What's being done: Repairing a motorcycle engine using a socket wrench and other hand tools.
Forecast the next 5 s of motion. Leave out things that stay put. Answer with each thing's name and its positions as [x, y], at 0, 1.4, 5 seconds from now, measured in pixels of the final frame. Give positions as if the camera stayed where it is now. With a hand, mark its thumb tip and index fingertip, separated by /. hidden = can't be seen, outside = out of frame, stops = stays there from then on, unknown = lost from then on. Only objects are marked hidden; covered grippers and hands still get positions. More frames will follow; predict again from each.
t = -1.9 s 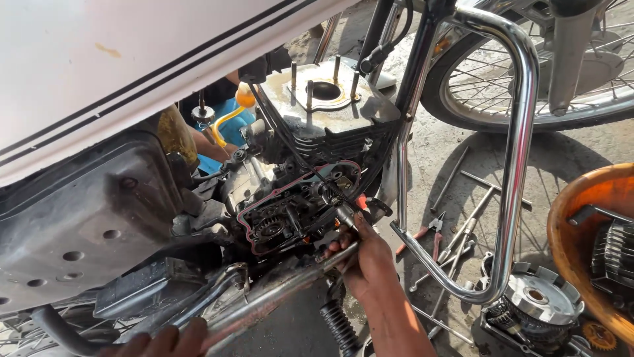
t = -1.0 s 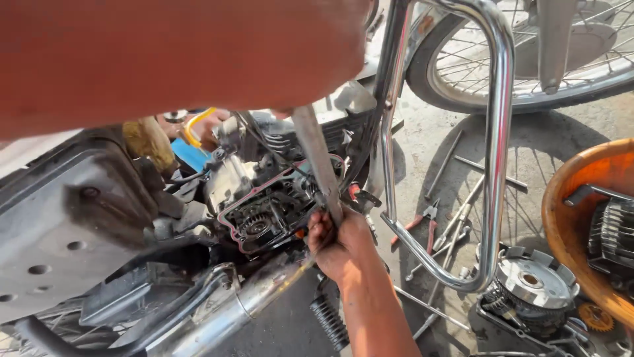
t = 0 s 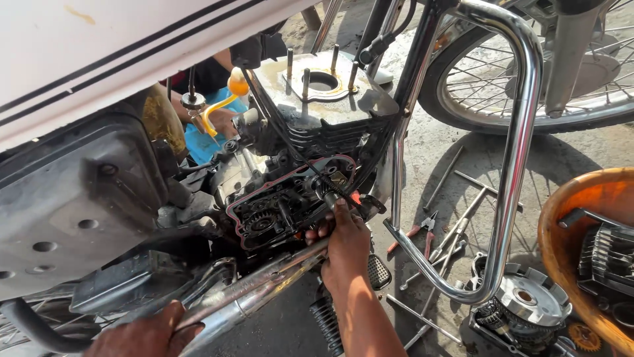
socket wrench with long steel pipe handle: [258, 281] [262, 296] [232, 213]
left hand: [195, 333]/[179, 320] [191, 355]/[181, 337] outside
right hand: [342, 201]/[329, 220] [351, 208]/[333, 214] [342, 198]/[329, 202]

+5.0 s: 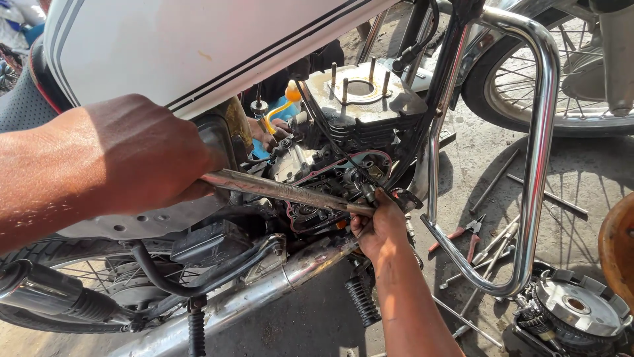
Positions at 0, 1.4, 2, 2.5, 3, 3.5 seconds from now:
socket wrench with long steel pipe handle: [282, 192] [282, 228] [278, 236] [302, 269] [312, 263] [316, 270]
left hand: [92, 175]/[87, 151] [216, 253]/[199, 240] [215, 250]/[204, 242] [229, 260]/[227, 242] [272, 292]/[253, 279] [280, 302]/[264, 286]
right hand: [380, 192]/[368, 194] [381, 193]/[368, 191] [380, 197]/[371, 194] [379, 203]/[368, 212] [379, 193]/[371, 207] [377, 199]/[371, 208]

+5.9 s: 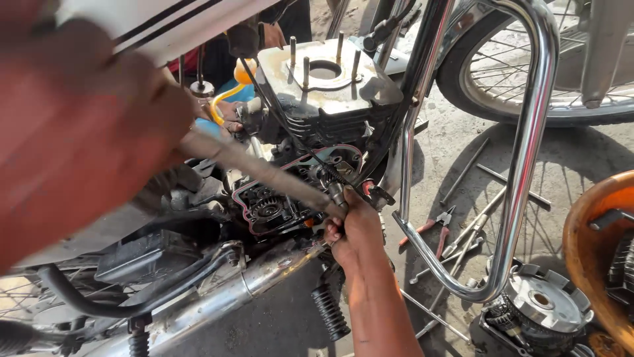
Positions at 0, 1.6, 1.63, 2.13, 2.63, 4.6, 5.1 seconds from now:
socket wrench with long steel pipe handle: [266, 175] [388, 121] [394, 118] [382, 112] [228, 201] [406, 137] [393, 135]
right hand: [348, 191]/[331, 206] [350, 195]/[332, 203] [350, 195]/[332, 204] [347, 191]/[326, 202] [353, 192]/[339, 197] [351, 181]/[334, 188] [349, 182]/[331, 194]

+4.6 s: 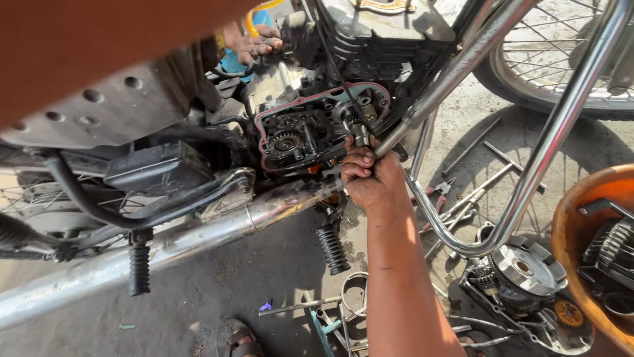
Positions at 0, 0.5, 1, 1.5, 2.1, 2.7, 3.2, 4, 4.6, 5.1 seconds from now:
socket wrench with long steel pipe handle: [436, 94] [422, 91] [285, 113] [300, 216] [338, 221] [297, 176] [290, 152] [308, 215] [347, 115] [294, 167]
right hand: [369, 135]/[351, 139] [367, 136]/[347, 145] [370, 138]/[356, 150] [350, 141]/[361, 164] [385, 141]/[384, 156] [375, 141]/[363, 151] [374, 140]/[363, 151] [377, 143]/[362, 155] [374, 141]/[353, 145] [369, 137]/[354, 139]

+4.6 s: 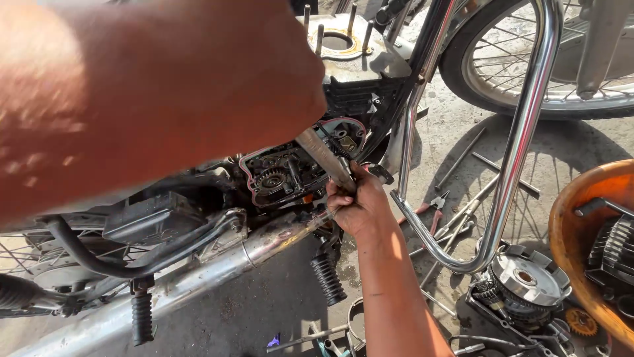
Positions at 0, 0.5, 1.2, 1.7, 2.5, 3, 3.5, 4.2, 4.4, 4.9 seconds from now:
socket wrench with long steel pipe handle: [317, 149] [277, 199] [304, 242] [298, 180] [383, 118] [317, 136] [303, 241] [291, 210] [285, 176] [257, 197]
left hand: [203, 91]/[212, 84] [227, 214]/[201, 209] [252, 279]/[255, 269] [196, 197]/[197, 169] [338, 57]/[338, 45] [186, 101]/[179, 95] [262, 268]/[257, 259] [190, 232]/[203, 207] [182, 173]/[171, 160] [176, 213]/[160, 186]
right hand: [355, 166]/[335, 171] [349, 163]/[335, 166] [352, 165]/[342, 180] [354, 168]/[341, 173] [348, 162]/[326, 164] [351, 164]/[334, 173] [336, 168]/[347, 175] [355, 167]/[357, 172] [347, 166]/[342, 173] [345, 162]/[336, 160]

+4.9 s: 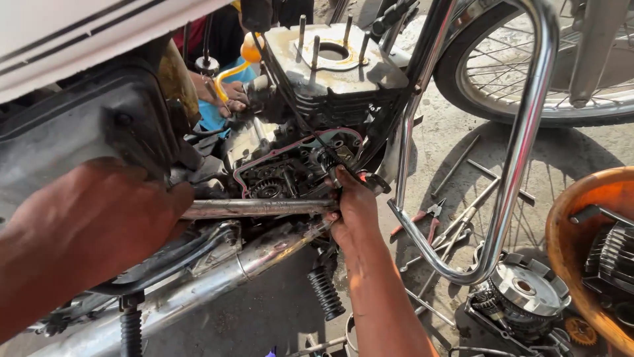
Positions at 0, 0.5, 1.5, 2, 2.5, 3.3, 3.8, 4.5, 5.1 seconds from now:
socket wrench with long steel pipe handle: [258, 207] [311, 258] [303, 117] [398, 102] [283, 138] [265, 233] [356, 123] [322, 130] [280, 247]
left hand: [176, 227]/[159, 201] [273, 291]/[271, 288] unknown
right hand: [343, 169]/[335, 167] [332, 180]/[343, 197] [346, 164]/[329, 171] [344, 161]/[323, 169] [345, 165]/[330, 172] [343, 166]/[333, 182] [347, 168]/[328, 174] [351, 159]/[330, 171] [336, 170]/[340, 191]

